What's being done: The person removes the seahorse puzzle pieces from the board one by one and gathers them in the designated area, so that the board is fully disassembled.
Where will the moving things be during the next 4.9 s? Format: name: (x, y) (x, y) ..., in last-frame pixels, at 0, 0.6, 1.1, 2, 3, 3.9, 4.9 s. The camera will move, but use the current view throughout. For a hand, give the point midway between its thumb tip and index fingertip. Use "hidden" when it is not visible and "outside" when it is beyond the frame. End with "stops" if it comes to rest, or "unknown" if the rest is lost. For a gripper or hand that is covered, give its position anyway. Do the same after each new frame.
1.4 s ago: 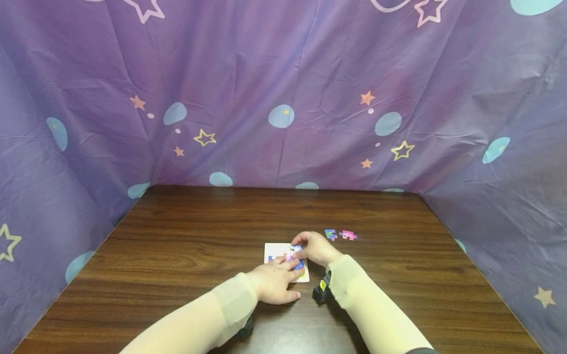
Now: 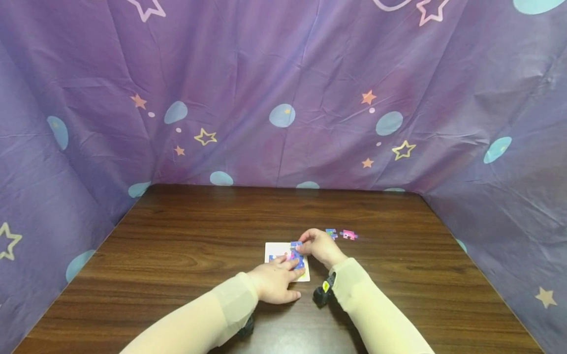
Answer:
blue corner puzzle piece: (297, 247) (313, 240) (349, 233) (366, 236) stops
right hand: (306, 244) (321, 235) (355, 229) (374, 234) (329, 235) (308, 253) (308, 253)

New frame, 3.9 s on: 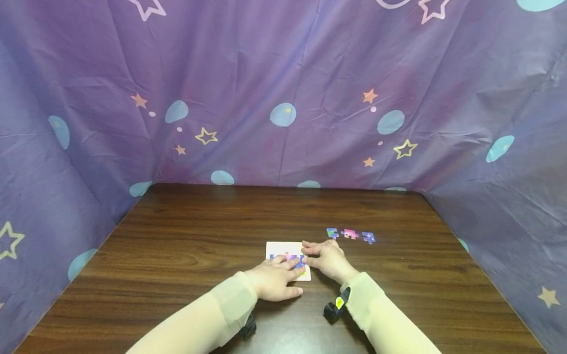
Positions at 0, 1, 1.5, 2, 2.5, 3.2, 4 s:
left hand: (311, 276) (298, 285) (296, 289) (296, 288) (295, 288) (295, 289) (290, 290)
right hand: (309, 252) (309, 252) (298, 249) (283, 256) stops

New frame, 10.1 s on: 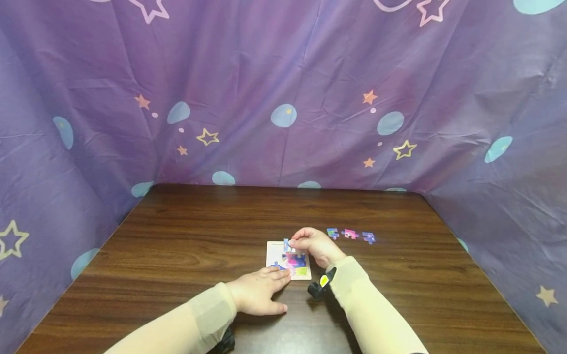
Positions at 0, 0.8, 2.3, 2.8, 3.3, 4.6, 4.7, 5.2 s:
blue and white puzzle piece: (290, 246) (335, 247) hidden (340, 250) stops
right hand: (299, 240) (341, 242) (319, 244) (297, 251) (296, 255) stops

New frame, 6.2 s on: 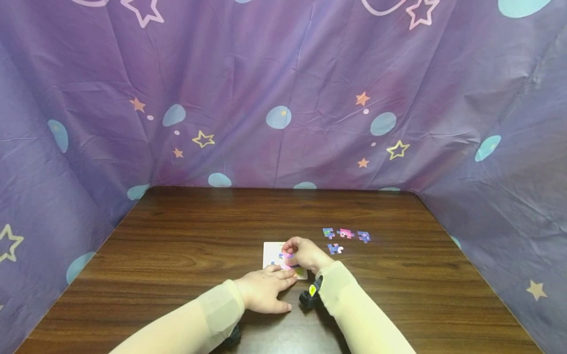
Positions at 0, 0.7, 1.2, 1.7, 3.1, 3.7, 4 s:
right hand: (293, 256) (293, 255) (292, 253) (292, 252) (292, 251) (293, 247) (295, 244)

